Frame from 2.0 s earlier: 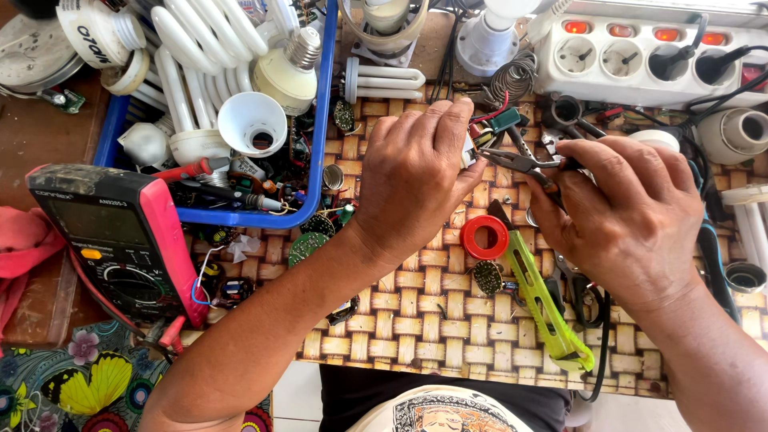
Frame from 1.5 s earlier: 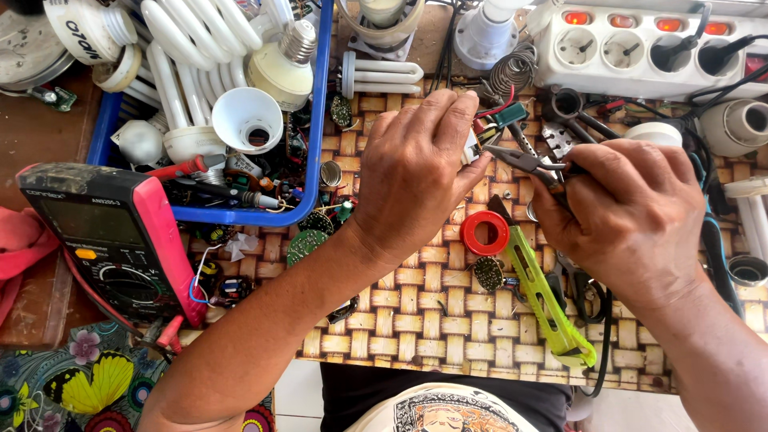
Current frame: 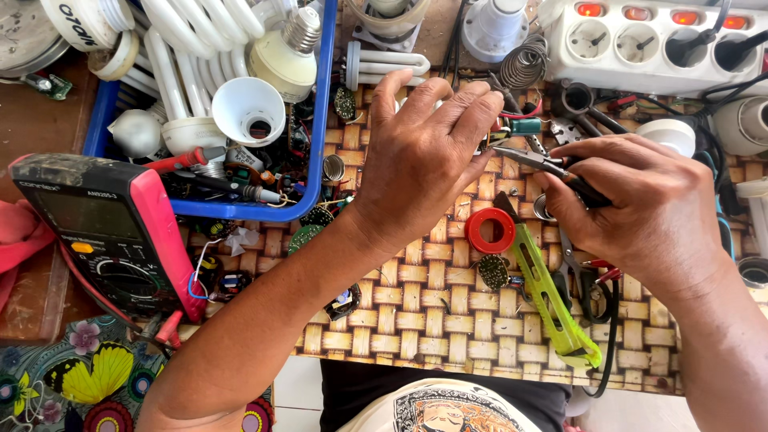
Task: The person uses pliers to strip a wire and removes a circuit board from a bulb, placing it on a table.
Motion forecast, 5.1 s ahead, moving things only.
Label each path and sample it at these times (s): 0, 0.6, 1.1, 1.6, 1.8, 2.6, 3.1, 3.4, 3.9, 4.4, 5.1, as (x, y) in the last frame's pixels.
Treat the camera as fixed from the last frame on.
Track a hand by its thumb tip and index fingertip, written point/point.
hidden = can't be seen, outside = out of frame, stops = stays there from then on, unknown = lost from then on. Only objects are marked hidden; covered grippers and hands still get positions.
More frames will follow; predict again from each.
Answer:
white spiral CFL bulb with open base: (434, 114) (436, 116) (437, 116) (439, 117) (439, 118) (475, 154) stops
small circuit board with green capacitor and red wire: (511, 128) (514, 136) (515, 137) (518, 143) (518, 146) (521, 152) (520, 157) (519, 141) (514, 125) stops
left hand: (485, 150)/(495, 99) (495, 123)/(497, 108) (492, 124)/(497, 109) (495, 129)/(503, 115) (489, 150)/(505, 115) (502, 176)/(514, 118) (495, 179)/(514, 123) (509, 175)/(498, 121) (511, 159)/(490, 112) (510, 164)/(493, 119) (510, 161)/(491, 118)
right hand: (537, 173)/(568, 186) (533, 180)/(577, 200) (536, 175)/(572, 192) (541, 185)/(569, 194) (541, 186)/(574, 196) (554, 186)/(577, 188) (551, 189)/(589, 206) (555, 183)/(602, 202) (551, 172)/(601, 199) (551, 177)/(590, 202) (546, 170)/(593, 195)

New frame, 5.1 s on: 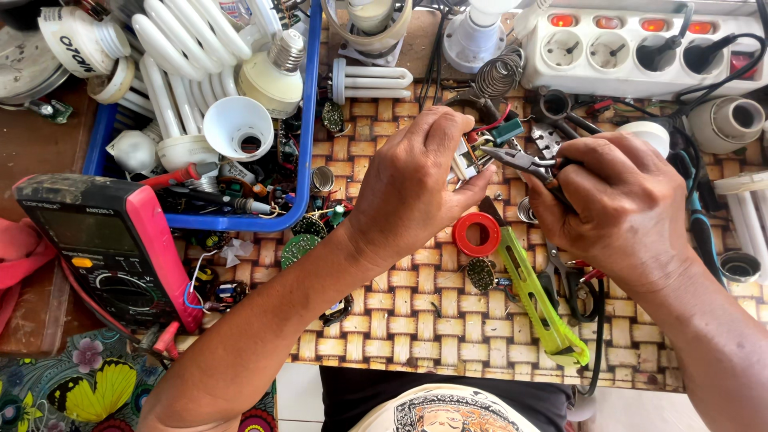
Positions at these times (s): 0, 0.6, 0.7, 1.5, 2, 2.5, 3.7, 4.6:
black-handled needle-nose pliers: (534, 168) (532, 171) (532, 169) (595, 149) (648, 148) (641, 118) (600, 124) (587, 111)
white spiral CFL bulb with open base: (461, 162) (453, 156) (450, 154) (485, 183) (484, 172) (449, 155) (506, 185) (502, 214)
small circuit board with green capacitor and red wire: (493, 134) (486, 133) (482, 129) (541, 175) (567, 187) (570, 159) hidden hidden
left hand: (492, 167)/(470, 127) (484, 167)/(464, 122) (482, 163)/(460, 116) (526, 198)/(513, 148) (517, 198)/(497, 137) (477, 181)/(480, 118) (546, 237)/(521, 145) (518, 173)/(528, 170)
right hand: (527, 174)/(573, 196) (524, 179)/(571, 200) (525, 179)/(571, 200) (534, 185)/(558, 165) (570, 191)/(592, 173) (569, 156)/(585, 157) (542, 167)/(543, 157) (537, 152)/(531, 161)

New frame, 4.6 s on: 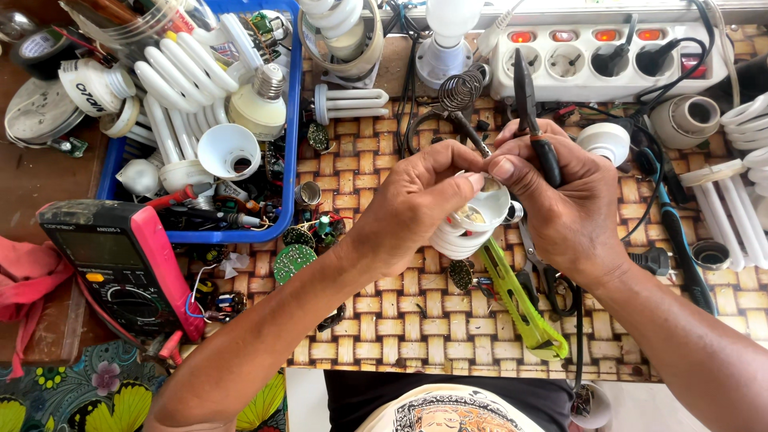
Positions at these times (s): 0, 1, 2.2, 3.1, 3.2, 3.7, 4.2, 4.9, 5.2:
black-handled needle-nose pliers: (534, 121) (497, 173) (503, 158) (503, 164) (500, 163) (504, 164) (554, 159) (497, 175) (498, 177)
white spiral CFL bulb with open base: (469, 218) (428, 179) (446, 187) (443, 191) (442, 190) (442, 188) (438, 200) (430, 184) (432, 185)
left hand: (479, 180)/(490, 177) (435, 151)/(440, 153) (454, 141)/(448, 157) (451, 141)/(446, 155) (451, 139)/(445, 156) (451, 145)/(445, 159) (451, 157)/(443, 171) (437, 160)/(433, 169) (437, 159)/(431, 168)
right hand: (494, 160)/(492, 168) (487, 185)/(502, 189) (501, 167)/(521, 182) (502, 168)/(526, 204) (501, 168)/(527, 202) (500, 173)/(532, 212) (549, 142)/(534, 170) (489, 185)/(506, 201) (489, 186)/(509, 202)

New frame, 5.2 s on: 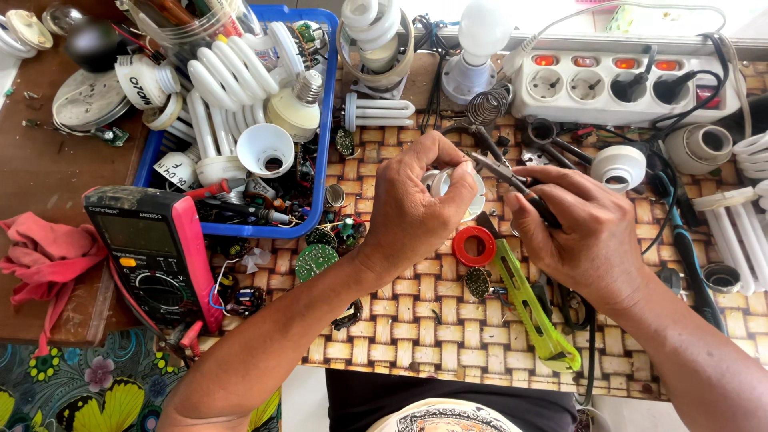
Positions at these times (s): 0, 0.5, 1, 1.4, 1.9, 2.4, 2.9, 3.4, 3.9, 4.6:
black-handled needle-nose pliers: (522, 188) (512, 192) (524, 182) (615, 146) (531, 183) (527, 196) (536, 186) (527, 193) (531, 192) (529, 185)
white spiral CFL bulb with open base: (460, 192) (458, 193) (461, 193) (457, 190) (457, 213) (460, 223) (462, 220) (461, 223) (464, 219) (456, 220)
left hand: (466, 168)/(460, 176) (467, 173)/(461, 180) (467, 164)/(461, 177) (464, 164)/(461, 174) (475, 177)/(469, 188) (483, 187)/(467, 198) (484, 185)/(475, 198) (484, 188)/(469, 199) (480, 180)/(470, 197) (476, 178)/(463, 195)
right hand: (514, 196)/(531, 213) (511, 202)/(530, 219) (518, 188)/(538, 216) (603, 147)/(577, 166) (523, 189)/(535, 206) (517, 199)/(530, 213) (531, 192)/(540, 208) (522, 200)/(538, 208) (526, 196)/(542, 212) (522, 196)/(534, 219)

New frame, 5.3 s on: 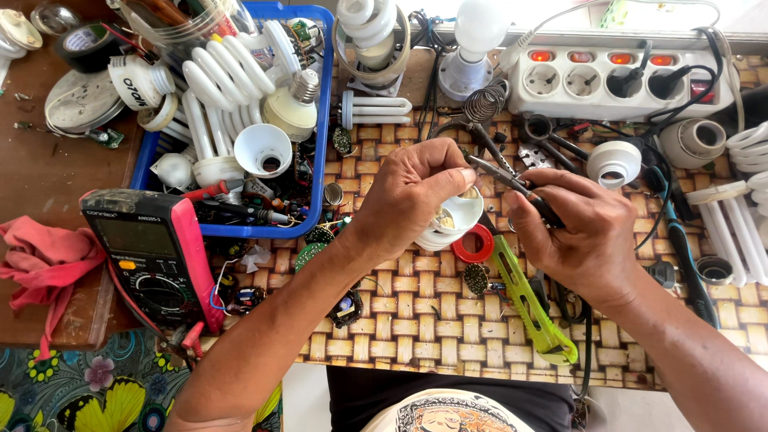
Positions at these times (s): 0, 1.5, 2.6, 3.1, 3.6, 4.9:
black-handled needle-nose pliers: (518, 187) (520, 173) (531, 166) (542, 158) (533, 165) (532, 182)
white spiral CFL bulb with open base: (452, 220) (460, 193) (487, 190) (493, 191) (482, 208) (463, 192)
left hand: (472, 175)/(456, 191) (437, 165)/(483, 160) (521, 215)/(496, 151) (526, 241)/(513, 149) (500, 185)/(503, 184) (479, 165)/(478, 167)
right hand: (515, 195)/(534, 219) (476, 216)/(494, 215) (515, 200)/(509, 195) (528, 188)/(523, 181) (509, 203)/(514, 207) (519, 188)/(531, 201)

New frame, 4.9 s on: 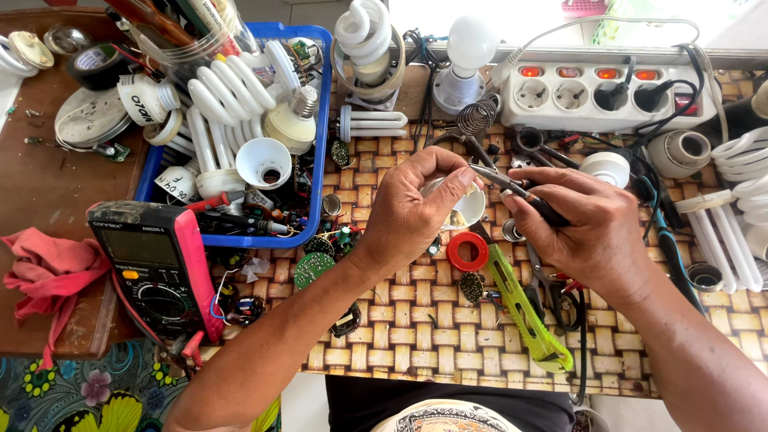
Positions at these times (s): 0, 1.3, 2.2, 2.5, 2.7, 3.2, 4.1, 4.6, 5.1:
black-handled needle-nose pliers: (523, 193) (522, 194) (522, 194) (515, 200) (515, 197) (599, 159) (512, 202) (511, 199) (504, 201)
white spiral CFL bulb with open base: (457, 203) (461, 210) (456, 224) (454, 222) (454, 223) (451, 207) stops
left hand: (471, 176)/(471, 179) (473, 181)/(473, 190) (470, 184)/(468, 195) (468, 187)/(463, 199) (469, 186)/(461, 201) (460, 179)/(463, 188) (453, 173)/(459, 184) (457, 176)/(454, 189) (456, 178)/(452, 187)
right hand: (511, 199)/(523, 211) (514, 201)/(539, 215) (516, 201)/(533, 219) (509, 206)/(523, 219) (513, 206)/(526, 218) (577, 155)/(565, 175) (505, 208)/(525, 224) (507, 205)/(531, 231) (498, 210)/(515, 225)

